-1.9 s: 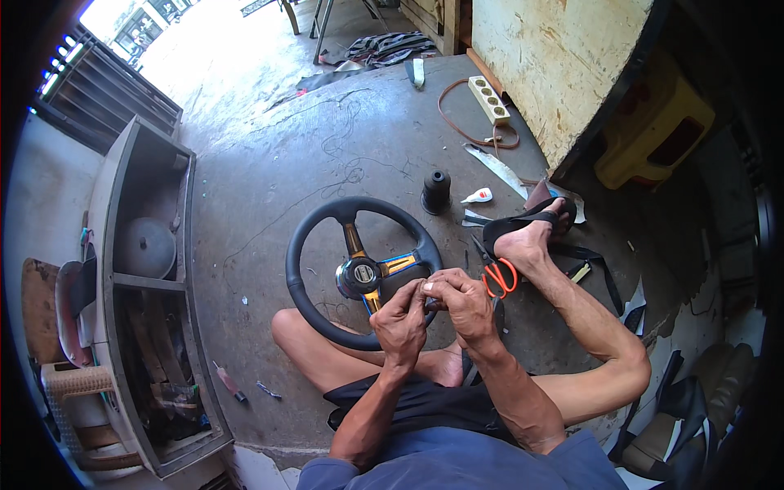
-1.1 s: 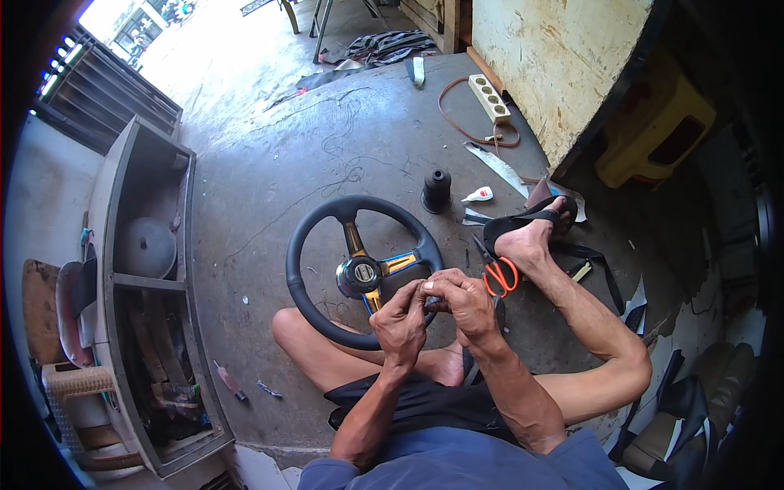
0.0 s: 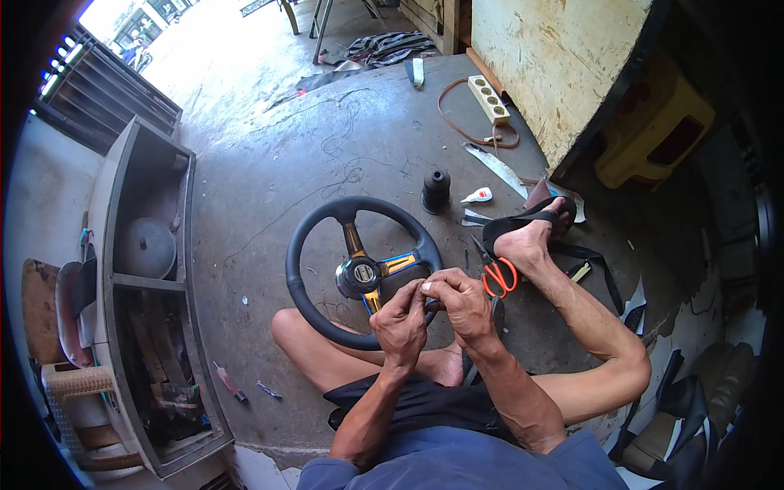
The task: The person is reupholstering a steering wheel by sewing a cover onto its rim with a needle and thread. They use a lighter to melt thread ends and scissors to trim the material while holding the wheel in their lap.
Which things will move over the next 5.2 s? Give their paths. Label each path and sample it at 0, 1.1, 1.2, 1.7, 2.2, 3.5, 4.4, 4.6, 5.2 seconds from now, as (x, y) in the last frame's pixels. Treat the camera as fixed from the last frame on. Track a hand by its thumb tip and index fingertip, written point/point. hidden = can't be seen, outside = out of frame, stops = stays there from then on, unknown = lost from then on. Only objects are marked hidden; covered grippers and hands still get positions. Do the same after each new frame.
left hand: (421, 289)/(420, 280) (420, 289)/(421, 281) (420, 289)/(421, 281) (437, 349)/(441, 340) (474, 382)/(471, 382) (463, 295)/(469, 299) (471, 299)/(474, 297) stops
right hand: (429, 284)/(426, 283) (431, 285)/(427, 286) (430, 285)/(426, 286) (488, 394)/(480, 393) (555, 455)/(543, 459) (487, 288)/(482, 286) (482, 290)/(483, 286) stops

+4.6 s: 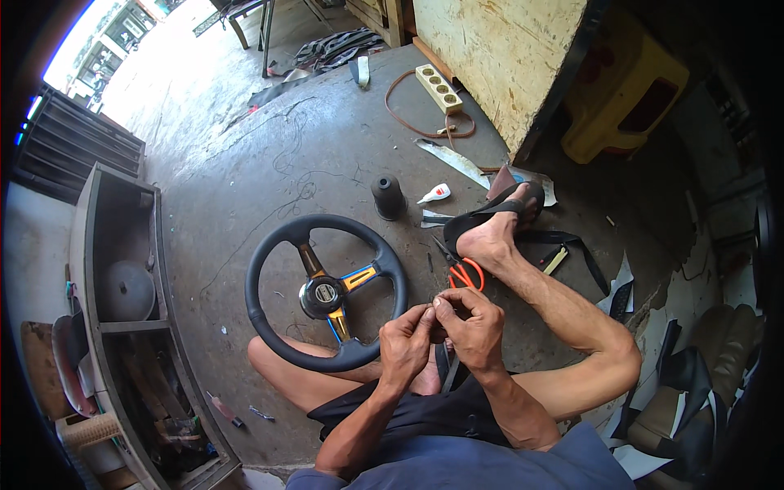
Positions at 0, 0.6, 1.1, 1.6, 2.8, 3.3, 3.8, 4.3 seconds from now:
length of black thread: (435, 300) (434, 300) (432, 301) (432, 302) (476, 273) (409, 312) (429, 300) (436, 282)
left hand: (431, 310)/(436, 308) (431, 312)/(434, 307) (430, 311)/(433, 306) (429, 312)/(432, 307) (416, 318)/(418, 311) (414, 319)/(419, 311) (399, 320)/(403, 313) (382, 308)/(396, 295)
right hand: (440, 303)/(442, 297) (437, 305)/(439, 299) (437, 305)/(439, 300) (435, 305)/(437, 301) (528, 236)/(519, 234) (413, 308)/(415, 284) (460, 281)/(459, 278) (470, 274)/(477, 261)

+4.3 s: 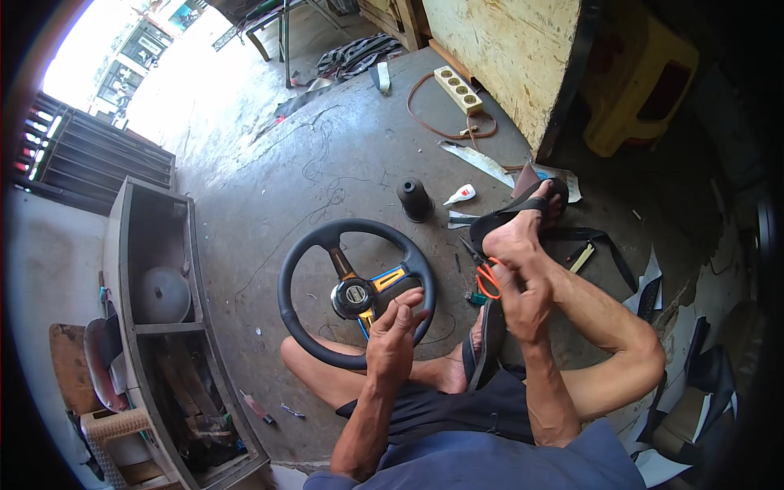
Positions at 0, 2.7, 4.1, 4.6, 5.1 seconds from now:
black steering wheel: (355, 295) (208, 335) (313, 334) (298, 336) (297, 327)
sewing needle: hidden hidden hidden (364, 335) (359, 314)
left hand: (407, 308)/(421, 295) (95, 424)/(98, 385) (253, 251)/(272, 253) (240, 273)/(255, 264) (250, 255)/(260, 248)

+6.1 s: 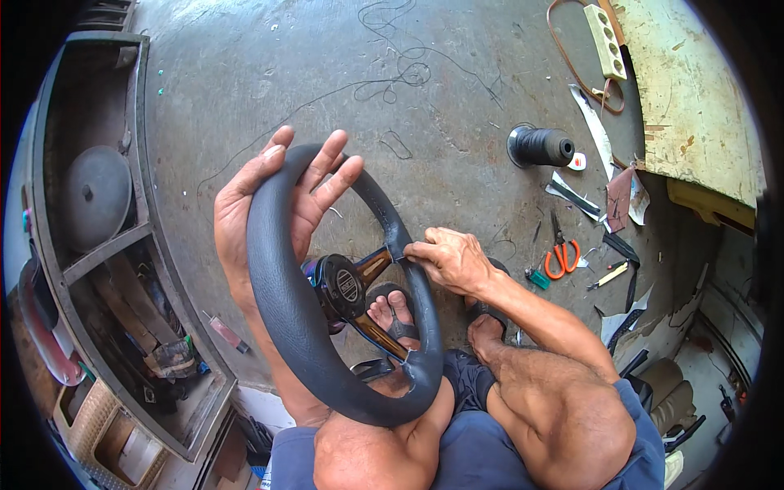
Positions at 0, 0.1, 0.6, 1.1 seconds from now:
black steering wheel: (344, 285) (349, 289) (391, 300) (390, 301)
sewing needle: (401, 255) (408, 252) (412, 243) (416, 234)
left hand: (275, 157)/(298, 135) (253, 171)/(280, 151) (243, 357)/(275, 339) (254, 357)/(297, 361)
right hand: (421, 259)/(412, 250) (424, 257)/(421, 249) (459, 274)/(460, 258) (432, 250)/(423, 240)

